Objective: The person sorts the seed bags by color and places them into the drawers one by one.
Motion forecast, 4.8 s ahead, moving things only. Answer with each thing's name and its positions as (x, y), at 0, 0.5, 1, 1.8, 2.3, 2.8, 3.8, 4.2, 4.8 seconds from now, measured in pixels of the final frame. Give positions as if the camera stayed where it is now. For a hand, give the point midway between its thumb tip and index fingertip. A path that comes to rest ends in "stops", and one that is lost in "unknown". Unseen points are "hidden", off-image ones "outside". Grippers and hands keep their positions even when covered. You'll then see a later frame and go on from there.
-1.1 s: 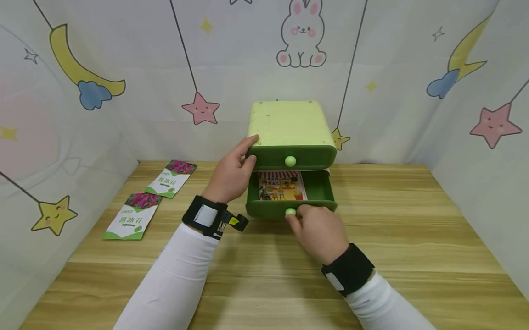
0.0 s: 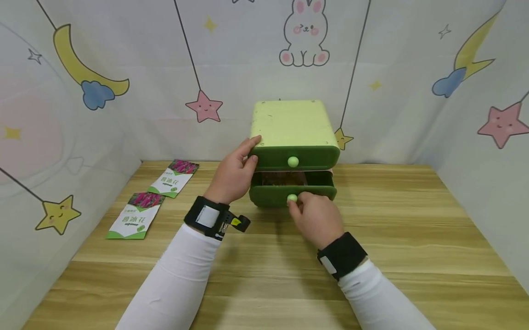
green drawer with round knob: (293, 190) (292, 185) (292, 182) (291, 180) (291, 181) (283, 180) stops
right hand: (290, 207) (289, 200) (289, 195) (288, 192) (288, 192) (287, 178) (289, 169) stops

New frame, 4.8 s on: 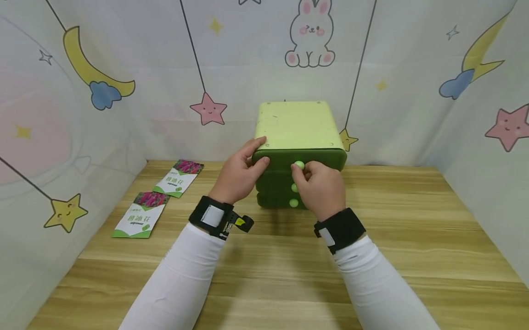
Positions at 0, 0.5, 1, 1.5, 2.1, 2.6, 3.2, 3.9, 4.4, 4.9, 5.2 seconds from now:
green drawer with round knob: (299, 161) (299, 165) (300, 169) (300, 172) (300, 174) (301, 179) (301, 182) (302, 185) stops
right hand: (292, 175) (292, 181) (293, 187) (294, 192) (293, 198) (295, 206) (297, 215) (295, 222) (295, 226) stops

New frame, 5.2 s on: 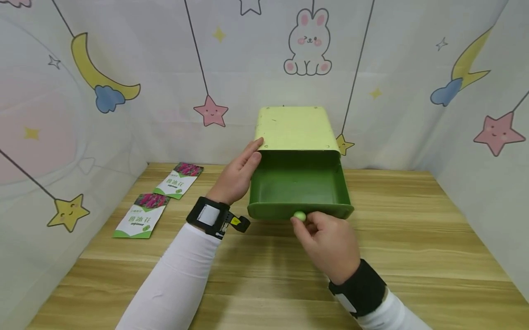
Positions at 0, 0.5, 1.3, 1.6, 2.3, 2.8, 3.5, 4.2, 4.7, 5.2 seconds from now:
seed bag with pink flowers: (141, 215) (141, 215) (141, 215) (141, 215) (141, 213) (145, 210) (148, 212) (150, 216) (156, 204) (164, 189)
left hand: (257, 147) (252, 149) (224, 165) (210, 174) (159, 196) (149, 210) (144, 218) (143, 220) unknown
right hand: (293, 226) (296, 225) (365, 188) (366, 185) (369, 187) (367, 188) (366, 189) (369, 187) (370, 185) (372, 183)

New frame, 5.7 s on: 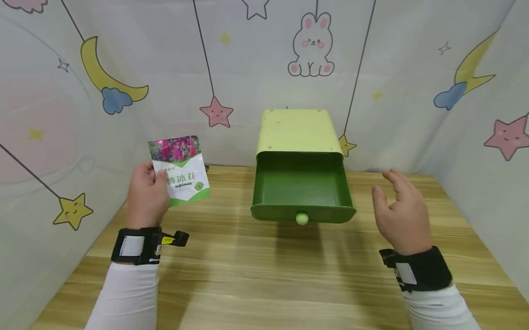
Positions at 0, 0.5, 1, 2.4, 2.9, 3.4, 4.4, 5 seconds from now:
seed bag with pink flowers: (179, 171) (208, 158) (237, 155) (275, 156) (285, 154) (292, 163) (298, 174) (303, 175)
left hand: (157, 164) (186, 150) (210, 145) (247, 144) (246, 148) (232, 150) (196, 162) (189, 170)
right hand: (372, 180) (354, 169) (327, 164) (293, 165) (302, 164) (309, 163) (312, 182) (320, 176)

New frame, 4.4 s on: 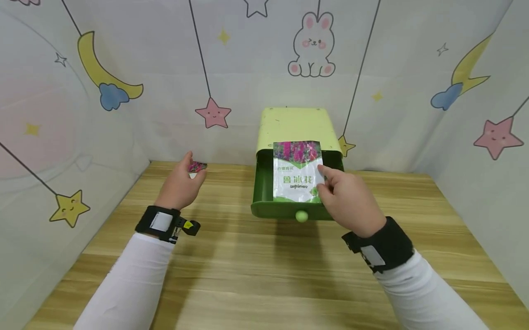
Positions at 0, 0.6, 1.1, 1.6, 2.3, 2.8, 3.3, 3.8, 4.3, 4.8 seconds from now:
seed bag with pink flowers: (298, 171) (304, 172) (308, 185) (306, 181) (297, 182) stops
seed bag with pink flowers: (193, 171) (190, 175) (189, 176) (190, 175) (188, 176) (188, 176) (187, 176) (186, 176) (187, 176) (185, 181)
left hand: (196, 159) (189, 168) (186, 173) (186, 174) (181, 174) (180, 180) (178, 184) (178, 187) (179, 191) (178, 198)
right hand: (313, 179) (321, 173) (325, 176) (324, 171) (316, 173) (327, 167) (342, 165) (361, 169) (368, 175) (369, 176)

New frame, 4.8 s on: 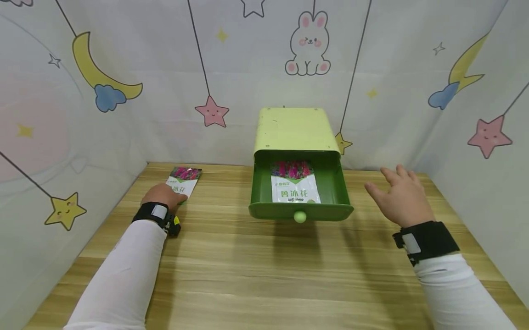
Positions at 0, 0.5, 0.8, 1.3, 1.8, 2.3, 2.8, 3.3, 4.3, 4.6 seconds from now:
seed bag with pink flowers: (182, 183) (183, 186) (181, 189) (178, 185) (176, 170) (175, 141) (211, 132) (254, 138) (283, 144) (292, 146)
left hand: (176, 200) (174, 201) (173, 201) (165, 198) (167, 183) (173, 154) (200, 144) (239, 152) (267, 162) (257, 155)
right hand: (368, 176) (366, 176) (364, 176) (364, 176) (366, 168) (358, 159) (334, 153) (307, 159) (302, 165) (310, 161)

